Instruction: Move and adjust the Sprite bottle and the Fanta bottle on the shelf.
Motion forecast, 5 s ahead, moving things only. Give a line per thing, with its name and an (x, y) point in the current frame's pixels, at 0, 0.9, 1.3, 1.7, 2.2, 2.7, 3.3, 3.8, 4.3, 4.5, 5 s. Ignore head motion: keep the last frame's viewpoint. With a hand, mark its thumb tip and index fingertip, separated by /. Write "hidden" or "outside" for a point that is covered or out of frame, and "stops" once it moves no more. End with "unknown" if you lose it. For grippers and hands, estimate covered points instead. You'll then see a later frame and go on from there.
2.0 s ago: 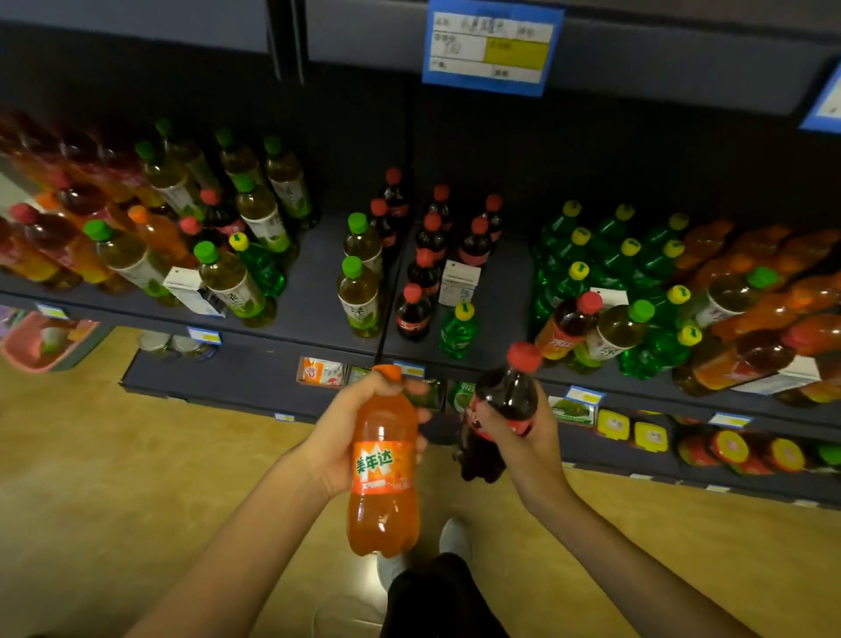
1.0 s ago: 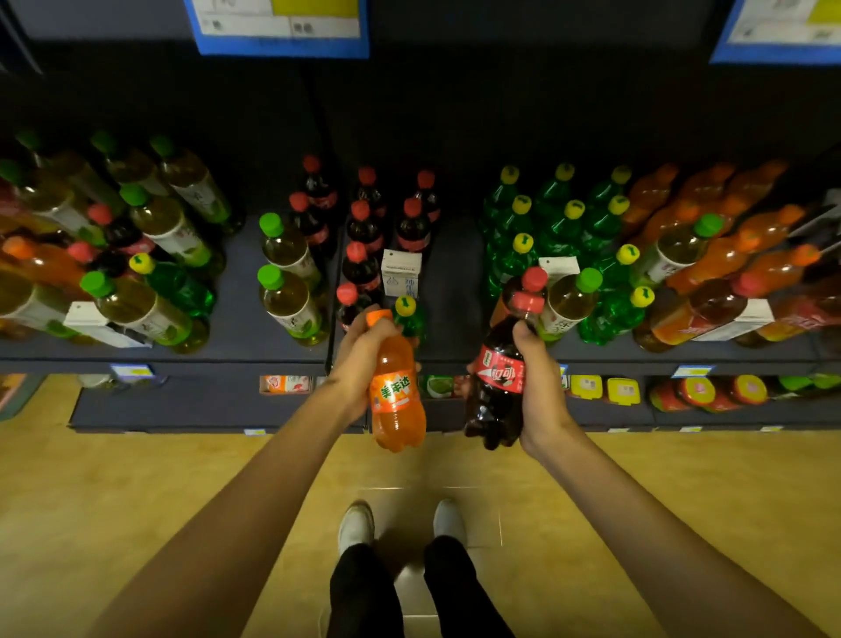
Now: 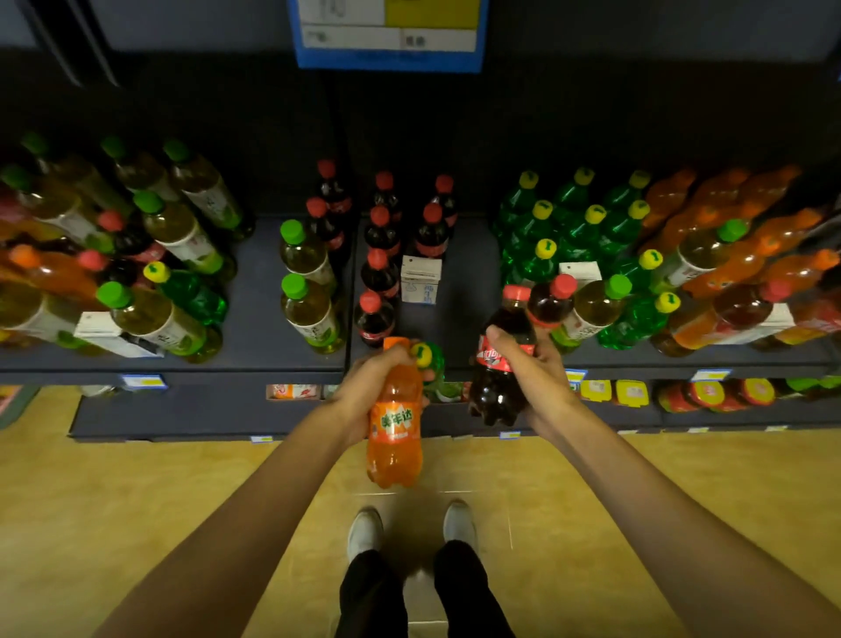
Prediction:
orange soda bottle: (396, 418) (300, 471) (291, 470) (292, 481) (299, 494) (335, 474) (448, 469) (546, 462) (557, 452) (551, 455) (554, 447)
cola bottle with red cap: (503, 358) (429, 314) stops
green Sprite bottle: (426, 362) (350, 404) (350, 407) (364, 410) (405, 416) (462, 451) (568, 448) (649, 405) (670, 421) (658, 421) (660, 417)
left hand: (414, 360)/(422, 359) (323, 406)/(335, 398) (321, 410)/(337, 397) (334, 419)/(348, 400) (355, 429)/(381, 403) (363, 375)/(379, 402) (485, 383)/(490, 406) (557, 372)/(555, 390) (562, 365)/(567, 386) (558, 368)/(558, 385) (557, 359)/(565, 379)
right hand: (483, 333)/(495, 330) (415, 330)/(430, 297) (436, 351)/(466, 313) (396, 429)/(418, 374) (365, 457)/(399, 402) (425, 435)/(460, 409) (590, 405)/(545, 406) (717, 347)/(633, 346) (719, 364)/(651, 401) (704, 367)/(642, 401) (705, 361)/(647, 398)

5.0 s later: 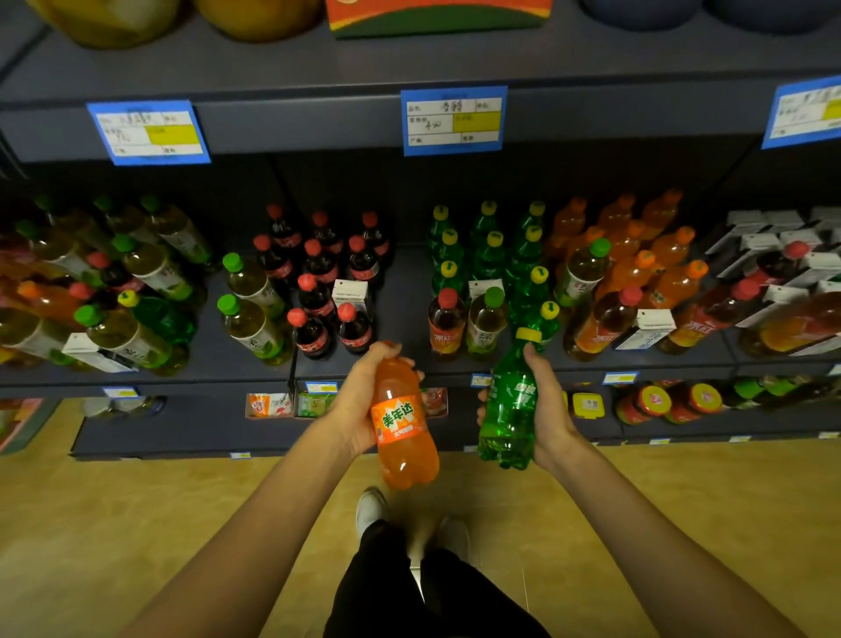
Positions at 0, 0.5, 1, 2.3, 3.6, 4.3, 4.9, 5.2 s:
orange soda bottle: (401, 421) (448, 413) (438, 414) (620, 390) (654, 358) (662, 328) (652, 322) (649, 321)
green Sprite bottle: (511, 401) (557, 416) (535, 425) (735, 361) (740, 353) (836, 378) (835, 361) outside
white and blue milk carton: (647, 329) (647, 329) (647, 329) (647, 329) hidden (743, 363) (735, 354) (739, 363)
left hand: (403, 350)/(415, 367) (459, 339)/(471, 360) (443, 354)/(458, 383) (646, 359)/(622, 362) (694, 353)/(642, 329) (689, 340)/(663, 309) (675, 341)/(639, 301) (698, 383)/(677, 336)
right hand: (518, 348)/(485, 382) (569, 360)/(523, 387) (539, 365)/(502, 397) (717, 320)/(709, 327) (716, 321)/(707, 328) (818, 342)/(798, 345) (833, 321)/(788, 326) (826, 331)/outside

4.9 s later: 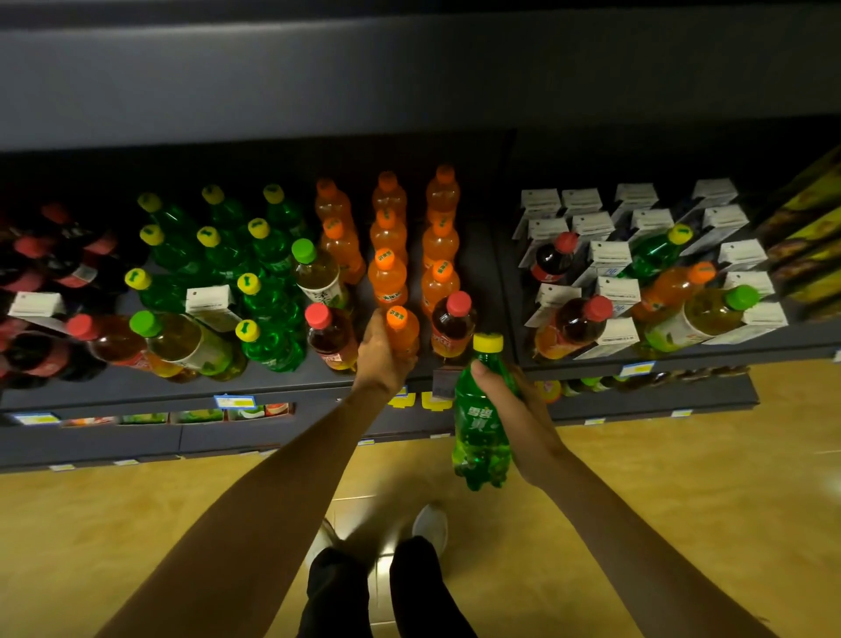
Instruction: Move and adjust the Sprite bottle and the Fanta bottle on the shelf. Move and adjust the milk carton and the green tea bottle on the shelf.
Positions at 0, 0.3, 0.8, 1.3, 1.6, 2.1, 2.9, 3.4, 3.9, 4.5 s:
green Sprite bottle: (484, 413) (488, 426) (385, 488) (399, 487) (379, 513) (319, 480) (277, 435) (220, 408) (219, 407) (237, 403)
white and blue milk carton: (444, 383) (443, 396) (359, 441) (283, 472) (273, 508) (231, 496) (136, 379) (168, 350) (162, 384) (170, 398)
left hand: (414, 358)/(383, 310) (415, 415)/(398, 357) (376, 464)/(371, 418) (253, 452)/(288, 441) (194, 472)/(286, 465) (159, 452)/(235, 462) (67, 323)/(137, 341) (129, 310)/(143, 337) (116, 338)/(137, 367) (129, 352)/(145, 377)
right hand: (468, 367)/(466, 359) (477, 375)/(494, 379) (331, 453)/(338, 455) (378, 442)/(346, 460) (373, 450)/(324, 502) (286, 416)/(261, 479) (247, 364)/(224, 419) (195, 339)/(164, 379) (182, 335)/(161, 380) (211, 334)/(178, 381)

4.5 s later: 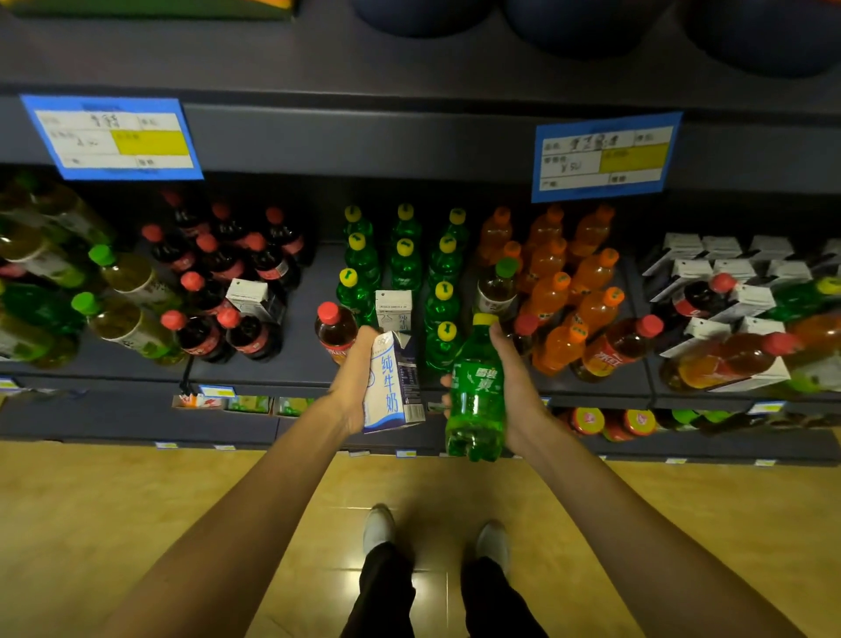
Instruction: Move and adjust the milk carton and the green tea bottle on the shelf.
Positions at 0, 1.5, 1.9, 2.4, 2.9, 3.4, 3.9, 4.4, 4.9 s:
green Sprite bottle: (477, 389) (390, 341) (391, 336) (391, 336) (391, 336) (391, 336) hidden hidden hidden
white and blue milk carton: (392, 381) hidden hidden hidden (310, 462) outside outside outside outside
green tea bottle: hidden hidden hidden (456, 427) (397, 450) (56, 484) outside outside outside
right hand: (487, 327)/(446, 364) (379, 335)/(399, 316) (361, 419)/(352, 355) (413, 461)/(419, 397) (372, 406)/(375, 383) (45, 418)/(112, 435) outside outside outside

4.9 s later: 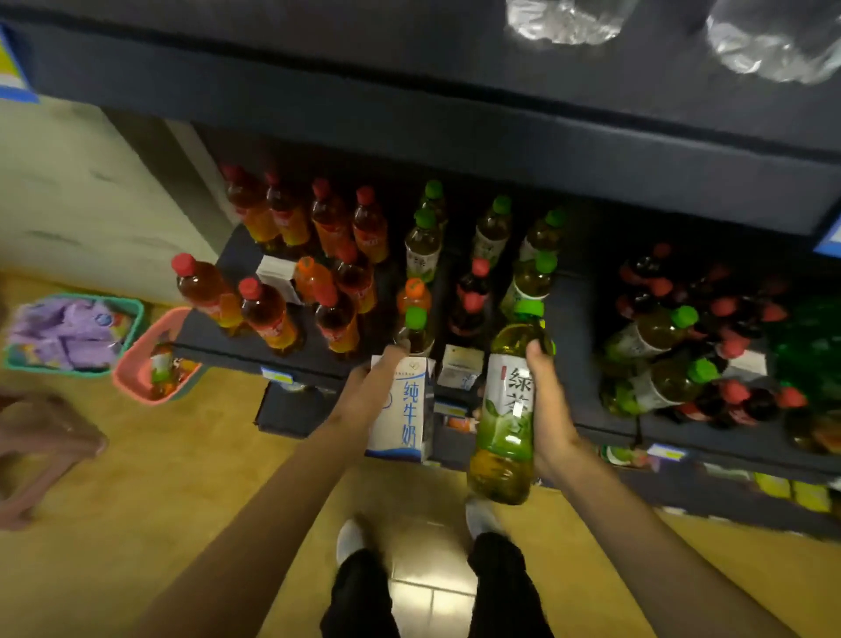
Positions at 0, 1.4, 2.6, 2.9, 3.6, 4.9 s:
white and blue milk carton: (401, 408) (460, 401) (369, 455) (374, 454) (343, 438) outside
green tea bottle: (511, 403) (572, 425) (462, 346) (463, 347) (451, 360) hidden
white and blue milk carton: (460, 367) hidden (375, 407) (379, 403) (413, 403) outside
left hand: (400, 343)/(388, 362) (492, 359)/(474, 361) (393, 397)/(393, 403) (394, 394)/(398, 398) (391, 373)/(401, 376) outside
right hand: (518, 345)/(484, 369) (559, 394)/(557, 385) (451, 359)/(483, 325) (449, 361)/(501, 319) (387, 435)/(401, 390) outside

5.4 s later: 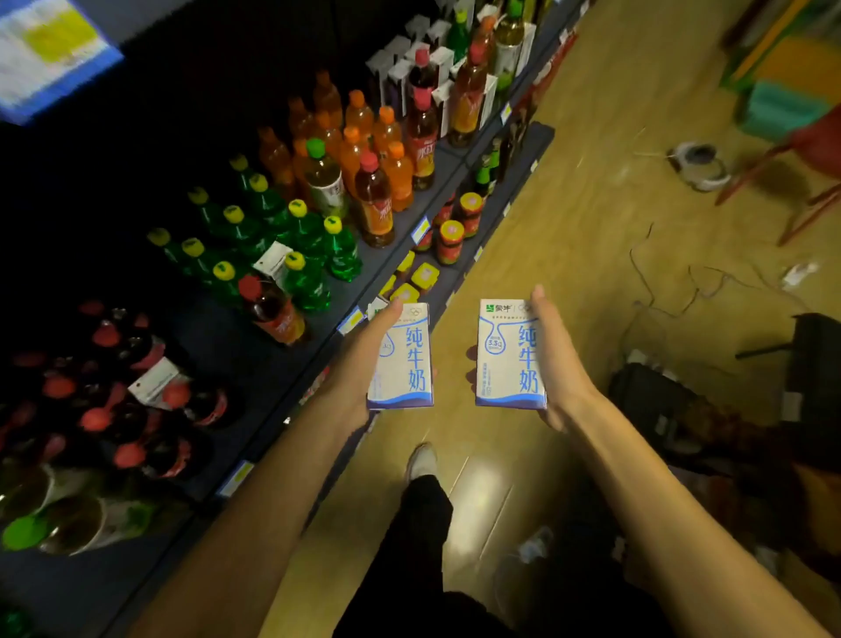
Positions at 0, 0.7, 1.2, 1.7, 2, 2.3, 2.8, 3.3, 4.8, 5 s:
white and blue milk carton: (401, 355) (520, 169) (558, 105) (538, 66) (563, 13) outside outside outside outside outside
white and blue milk carton: (511, 353) (672, 46) outside outside outside outside outside outside outside outside
left hand: (405, 304)/(422, 327) (522, 117)/(522, 156) (553, 49)/(540, 102) (532, 17)/(522, 66) outside/(551, 13) outside outside/(512, 2) outside outside outside
right hand: (526, 287)/(480, 331) (633, 86)/(592, 134) (627, 7)/(594, 63) outside/(566, 22) outside/(570, 2) outside/(580, 5) outside/(569, 4) outside unknown

